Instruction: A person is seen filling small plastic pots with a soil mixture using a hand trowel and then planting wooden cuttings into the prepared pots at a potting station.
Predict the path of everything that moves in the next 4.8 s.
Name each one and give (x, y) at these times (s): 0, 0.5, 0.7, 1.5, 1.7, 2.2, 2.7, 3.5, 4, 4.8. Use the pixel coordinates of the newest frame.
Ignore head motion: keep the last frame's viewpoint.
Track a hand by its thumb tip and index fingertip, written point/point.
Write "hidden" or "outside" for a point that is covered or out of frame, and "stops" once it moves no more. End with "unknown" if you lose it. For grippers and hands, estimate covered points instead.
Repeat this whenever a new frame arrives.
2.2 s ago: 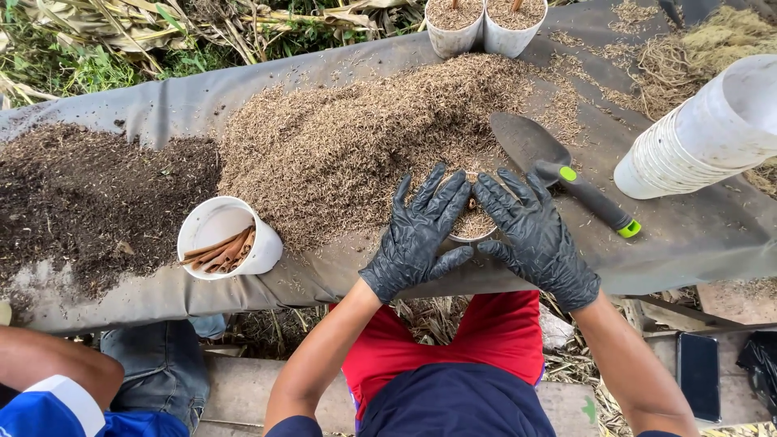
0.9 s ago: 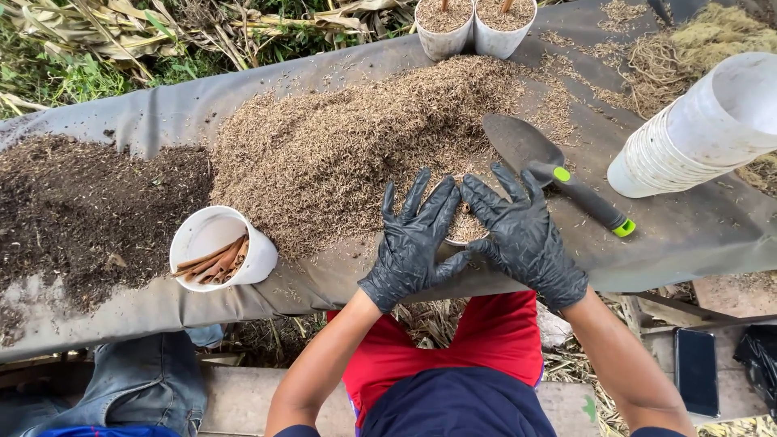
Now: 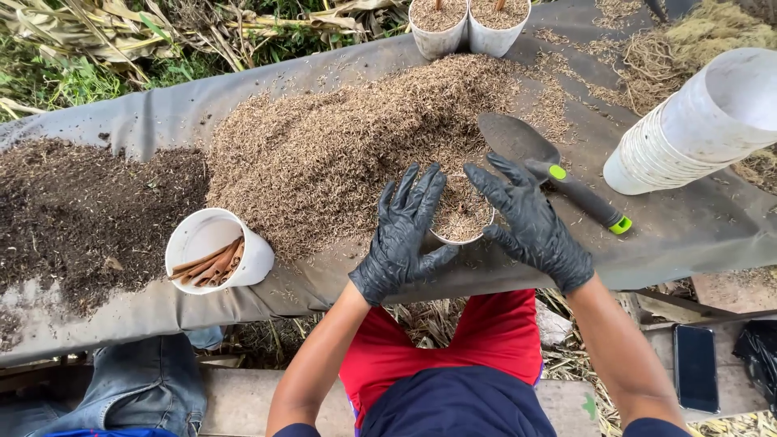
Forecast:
left hand: (462, 255)/(445, 178) (460, 246)/(452, 172) (460, 246)/(455, 177) (454, 231)/(444, 171) (457, 247)/(453, 190) (457, 240)/(456, 186) (456, 248)/(455, 188) (463, 246)/(464, 214) (458, 262)/(464, 227) (457, 260)/(459, 225)
right hand: (477, 235)/(468, 168) (482, 233)/(462, 167) (474, 244)/(456, 178) (475, 243)/(473, 183) (467, 256)/(466, 196) (466, 244)/(460, 185) (468, 241)/(462, 189) (468, 268)/(469, 216) (466, 251)/(464, 228) (461, 247)/(459, 230)

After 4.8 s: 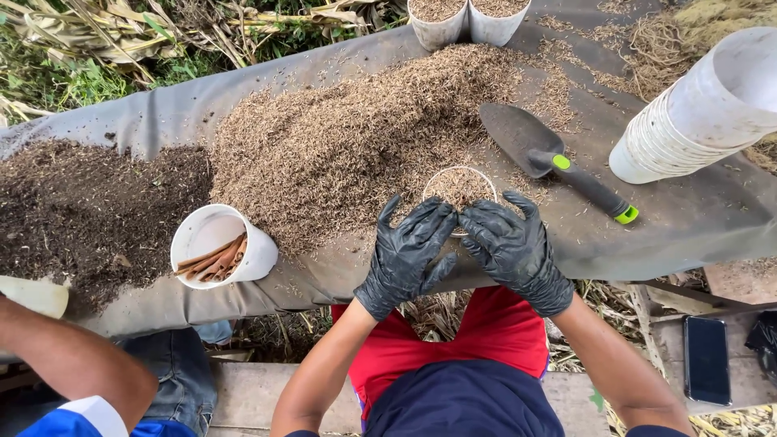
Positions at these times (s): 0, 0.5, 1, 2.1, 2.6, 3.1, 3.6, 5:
left hand: (458, 253)/(460, 217) (454, 229)/(447, 176) (462, 246)/(454, 189) (457, 244)/(449, 186) (464, 216)/(443, 167) (461, 236)/(451, 181) (469, 240)/(460, 177) (469, 238)/(450, 190)
right hand: (463, 240)/(460, 223) (472, 234)/(467, 212) (476, 234)/(469, 181) (470, 237)/(472, 180) (480, 230)/(466, 173) (466, 235)/(456, 181) (470, 230)/(457, 176) (465, 243)/(468, 190)

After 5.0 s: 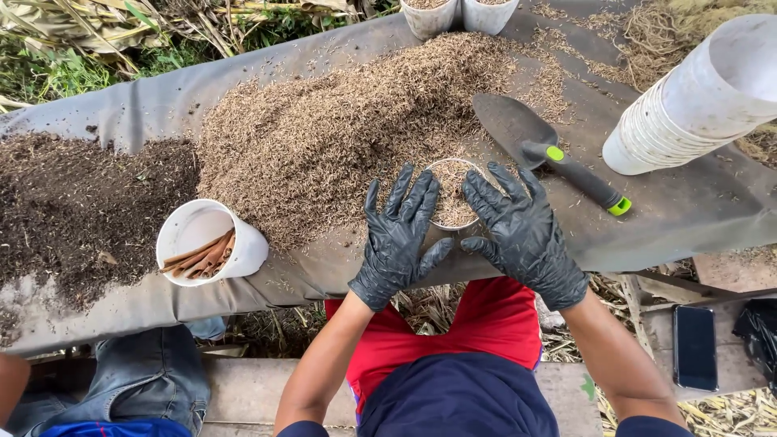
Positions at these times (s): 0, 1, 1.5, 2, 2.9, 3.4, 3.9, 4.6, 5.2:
left hand: (465, 230)/(445, 181) (462, 242)/(441, 178) (462, 237)/(442, 177) (461, 210)/(436, 164) (460, 237)/(451, 169) (458, 231)/(452, 173) (463, 229)/(455, 178) (453, 241)/(451, 187) (447, 227)/(461, 199)
right hand: (461, 235)/(463, 181) (454, 242)/(462, 183) (460, 244)/(462, 175) (451, 239)/(451, 172) (465, 235)/(467, 166) (466, 226)/(470, 184) (474, 226)/(473, 196) (458, 237)/(454, 216) (455, 245)/(453, 203)

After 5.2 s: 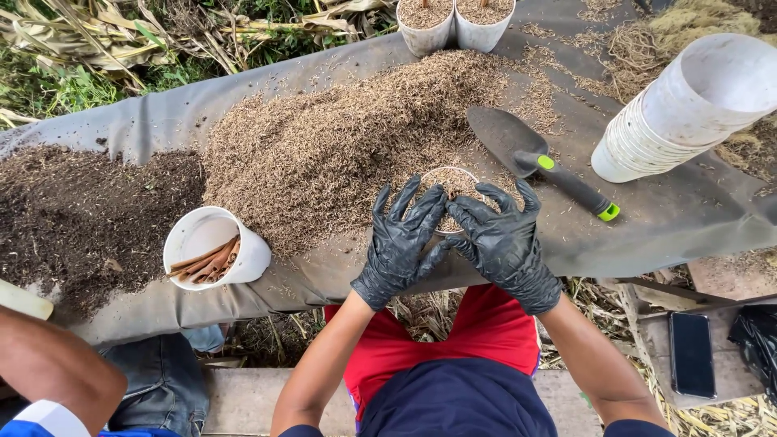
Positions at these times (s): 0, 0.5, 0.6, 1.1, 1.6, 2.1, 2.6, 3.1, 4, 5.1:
white plastic pot filled with soil mix and a short cutting: (449, 198) (449, 198) (449, 198) (449, 198) (449, 198) (449, 198) (446, 198) (442, 195) (355, 42) (367, 11)
left hand: (443, 228)/(455, 201) (450, 248)/(453, 205) (451, 248)/(453, 204) (453, 237)/(446, 180) (450, 229)/(439, 169) (449, 244)/(435, 177) (457, 237)/(413, 172) (446, 232)/(405, 176) (334, 50)/(329, 36) (341, 6)/(355, 10)
right hand: (451, 248)/(449, 207) (469, 260)/(452, 218) (456, 255)/(444, 214) (454, 235)/(454, 189) (454, 229)/(452, 181) (457, 229)/(460, 174) (460, 235)/(477, 174) (451, 230)/(470, 179) (468, 219)/(481, 178) (477, 225)/(478, 210)

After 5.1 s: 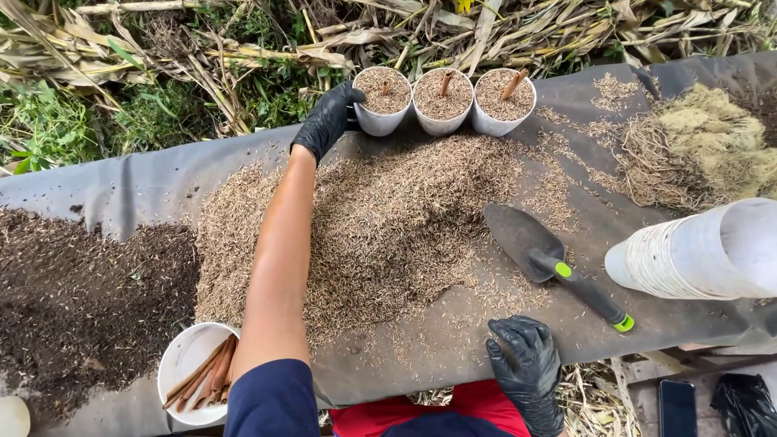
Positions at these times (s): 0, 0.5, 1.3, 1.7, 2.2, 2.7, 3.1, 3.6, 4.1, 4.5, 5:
white plastic pot filled with soil mix and a short cutting: (381, 101) (383, 110) stops
empty white plastic pot with drainage holes: (738, 248) (738, 248) (738, 248) (738, 248) (738, 248) (738, 248) (738, 248) (738, 248) (738, 248) (738, 237) (759, 239)
left hand: (354, 97)/(368, 98) (366, 112)/(359, 94) (390, 140)/(361, 80) (395, 143)/(356, 70) (394, 157)/(355, 73) (395, 158)/(367, 76) (393, 155)/(362, 82) (320, 237)/(240, 169) (253, 400)/(186, 386) (251, 393)/(208, 378) outside
right hand: (492, 338)/(493, 322) (492, 342)/(491, 328) (492, 340)/(490, 329) (493, 340)/(490, 330) (492, 340)/(490, 331) (492, 341)/(489, 333) (491, 341)/(489, 334) (492, 336)/(490, 335) (648, 345)/(687, 329) (700, 260)/outside (737, 246)/outside

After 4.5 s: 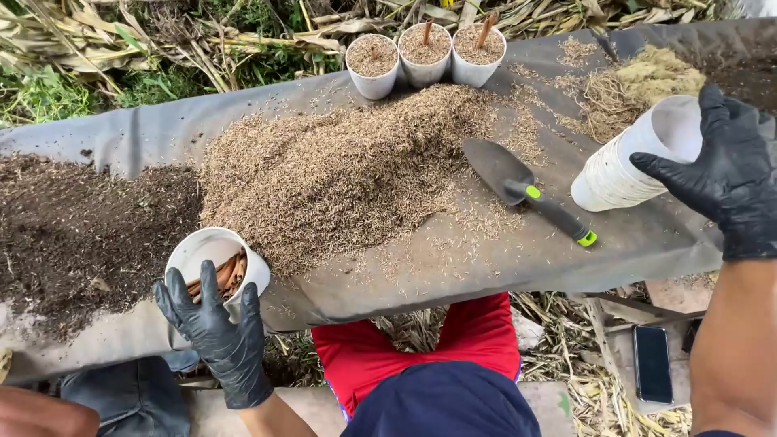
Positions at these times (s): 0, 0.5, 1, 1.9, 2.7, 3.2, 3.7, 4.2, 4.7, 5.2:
empty white plastic pot with drainage holes: (668, 136) (684, 135) (682, 143) (355, 273) (389, 279) stops
dark hand trowel with green accents: (522, 187) (522, 187) (522, 187) (517, 187) (531, 136) (489, 169) (485, 181) (483, 163) (480, 170) (477, 171)
left hand: (247, 283)/(208, 264) (221, 320)/(173, 310) (344, 329)/(348, 311) (384, 292)/(301, 270) (413, 302)/(340, 266) (415, 303)/(337, 261) (398, 306)/(325, 260) (405, 307)/(329, 258) (409, 304)/(330, 255) (412, 305)/(332, 255)
right hand: (639, 159)/(712, 87) (668, 144)/(723, 82) (631, 180)/(721, 111) (539, 227)/(550, 196) (551, 145)/(571, 155) (495, 184)/(509, 170) (504, 202)/(503, 178) (496, 189)/(500, 165) (496, 185)/(493, 165) (495, 183)/(489, 167)

